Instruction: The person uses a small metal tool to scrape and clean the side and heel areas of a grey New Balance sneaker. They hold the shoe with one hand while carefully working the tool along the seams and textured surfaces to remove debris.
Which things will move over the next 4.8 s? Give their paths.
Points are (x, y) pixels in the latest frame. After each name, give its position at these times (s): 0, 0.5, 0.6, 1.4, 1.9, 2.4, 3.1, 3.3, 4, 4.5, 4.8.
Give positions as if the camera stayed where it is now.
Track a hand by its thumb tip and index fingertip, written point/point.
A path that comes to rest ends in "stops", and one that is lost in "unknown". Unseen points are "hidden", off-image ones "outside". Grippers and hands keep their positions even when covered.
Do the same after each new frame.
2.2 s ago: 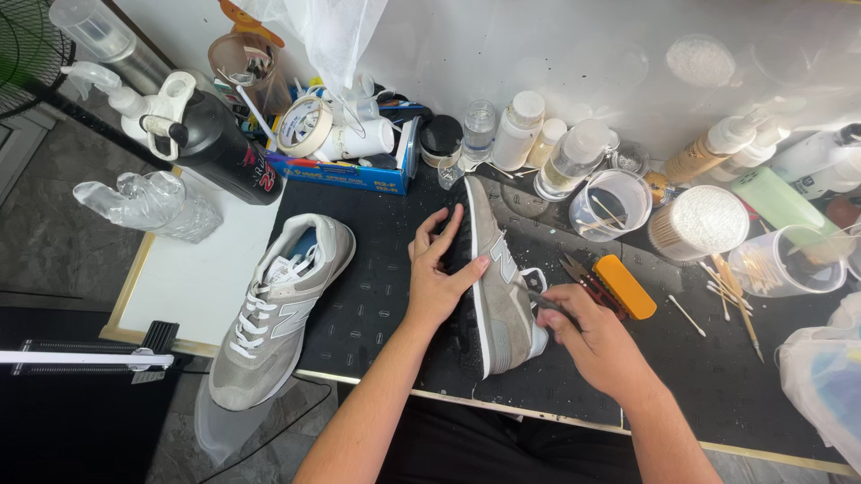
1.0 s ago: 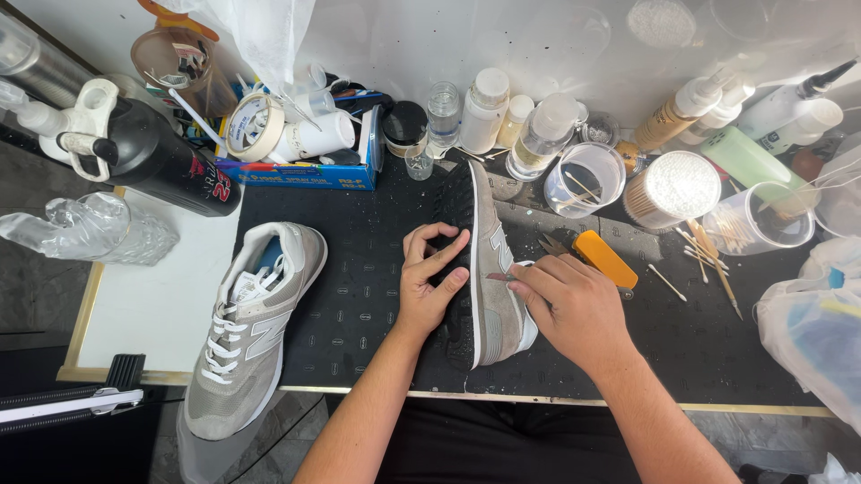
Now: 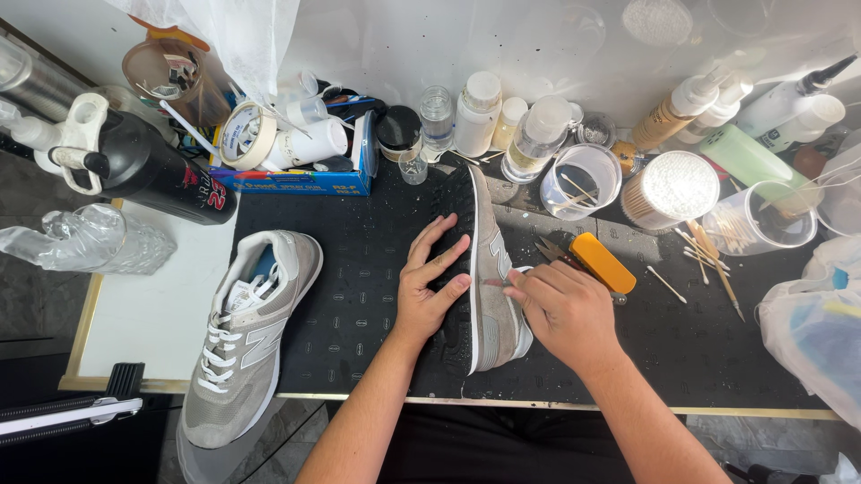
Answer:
small metal utility knife: (518, 285) (520, 299) (521, 295) (526, 299) (526, 297) (524, 304) (521, 305) (519, 289) (527, 291) (537, 289) (550, 294)
right hand: (507, 290)/(512, 280) (506, 304)/(518, 302) (507, 295)/(523, 297) (513, 305)/(525, 303) (513, 299)/(521, 294) (509, 309)/(518, 304) (509, 310)/(515, 302) (510, 296)/(515, 285) (533, 296)/(518, 275) (545, 302)/(536, 275) (559, 309)/(545, 276)

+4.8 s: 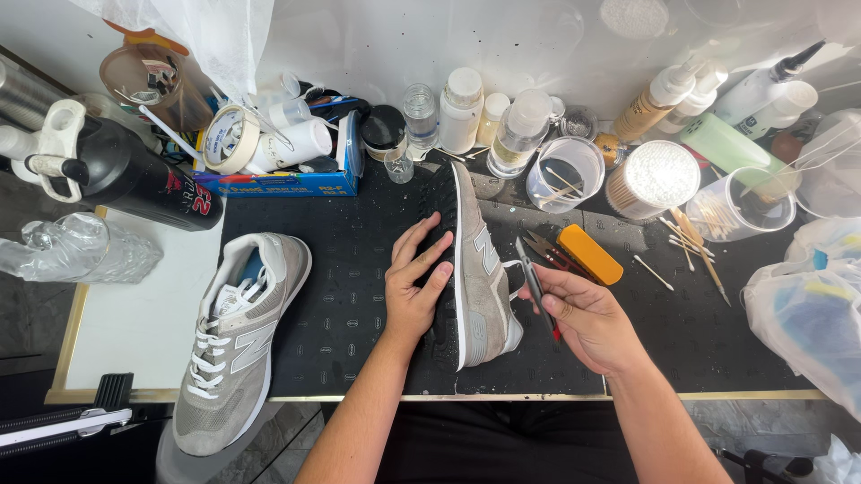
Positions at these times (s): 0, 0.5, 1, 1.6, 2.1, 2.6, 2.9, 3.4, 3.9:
small metal utility knife: (535, 286) (539, 303) (514, 292) (514, 291) (513, 291) (513, 295) (512, 293) (515, 299) (520, 308)
right hand: (545, 301)/(530, 269) (524, 312)/(521, 292) (508, 299)/(501, 278) (506, 300)/(502, 283) (507, 301)/(501, 283) (508, 302)/(503, 284) (507, 301)/(502, 283) (509, 306)/(503, 289) (513, 316)/(507, 297)

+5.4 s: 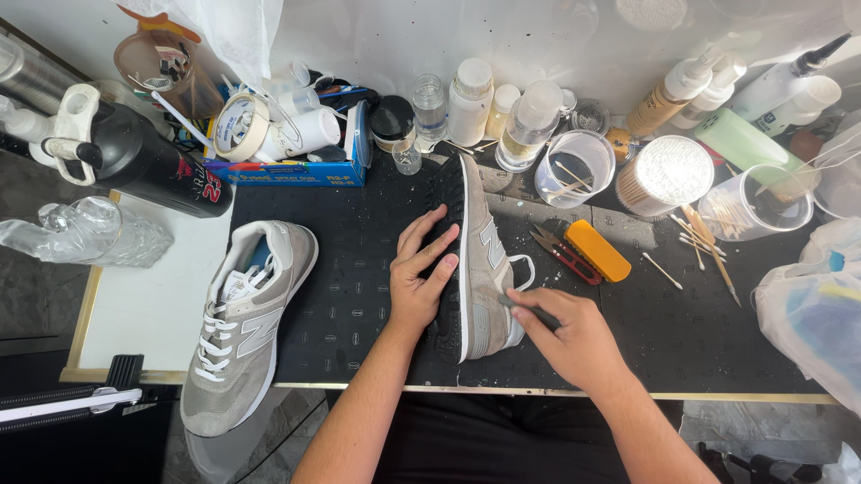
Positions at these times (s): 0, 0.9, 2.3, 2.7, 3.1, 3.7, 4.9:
small metal utility knife: (525, 308) (529, 316) (523, 324) (523, 325) (519, 313) (522, 288) (522, 285)
right hand: (516, 313)/(510, 294) (520, 324)/(515, 305) (517, 331)/(515, 312) (515, 333)/(513, 316) (501, 321)/(504, 305) (512, 298)/(511, 281) (510, 289)/(511, 275)

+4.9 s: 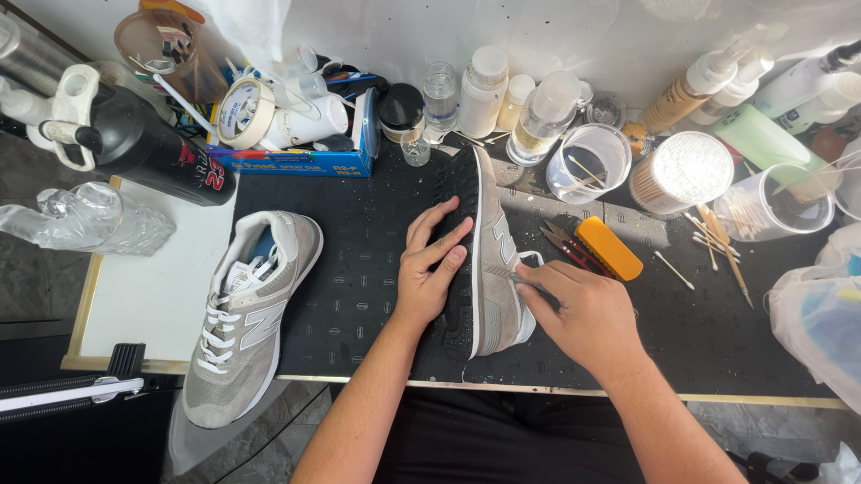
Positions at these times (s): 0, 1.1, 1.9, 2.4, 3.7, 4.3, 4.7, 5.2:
small metal utility knife: (533, 284) (533, 291) (534, 303) (533, 299) (535, 305) (530, 304) (532, 303) (538, 309)
right hand: (521, 288)/(522, 274) (522, 296)/(523, 282) (524, 307)/(524, 292) (523, 303)/(523, 288) (526, 309)/(526, 295) (523, 310)/(522, 294) (521, 309)/(520, 292) (529, 317)/(527, 299)

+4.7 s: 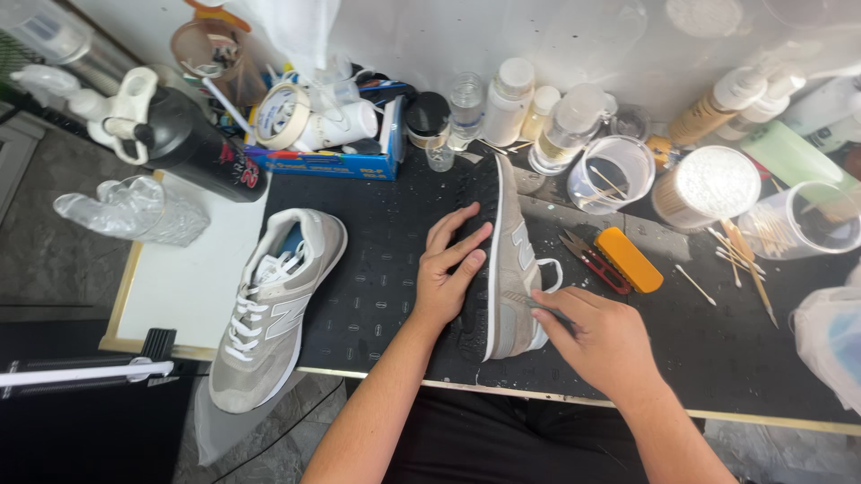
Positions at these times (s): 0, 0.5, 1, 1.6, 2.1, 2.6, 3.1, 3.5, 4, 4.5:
small metal utility knife: (548, 308) (554, 314) (550, 306) (546, 299) (545, 300) (545, 301) (547, 298) (549, 301) (565, 293) (561, 293)
right hand: (537, 314)/(536, 297) (544, 322)/(543, 303) (540, 310)/(539, 296) (544, 305)/(542, 290) (542, 309)/(538, 295) (543, 309)/(537, 293) (543, 307)/(536, 291) (542, 314)/(537, 294) (503, 300)/(541, 297) (513, 294)/(544, 293)

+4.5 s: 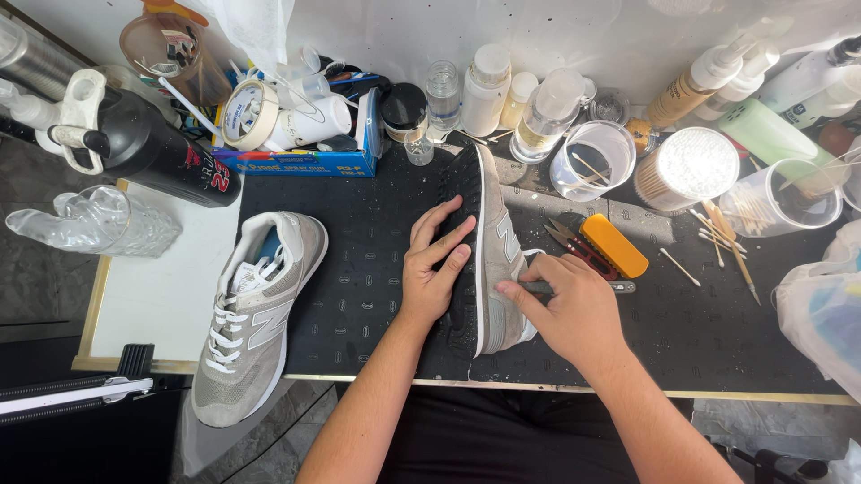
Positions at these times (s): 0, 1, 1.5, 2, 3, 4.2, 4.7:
small metal utility knife: (549, 286) (551, 280) (546, 283) (549, 284) (526, 321) (525, 321) (533, 307)
left hand: (471, 248)/(474, 221) (470, 248)/(473, 220) (472, 248)/(473, 219) (477, 270)/(456, 219) (460, 270)/(449, 225) (461, 271)/(447, 229) (459, 274)/(435, 232)
right hand: (501, 290)/(532, 287) (496, 296)/(528, 288) (500, 296)/(533, 289) (537, 290)/(535, 276) (523, 327)/(519, 314) (518, 328)/(520, 317) (528, 312)/(531, 308)

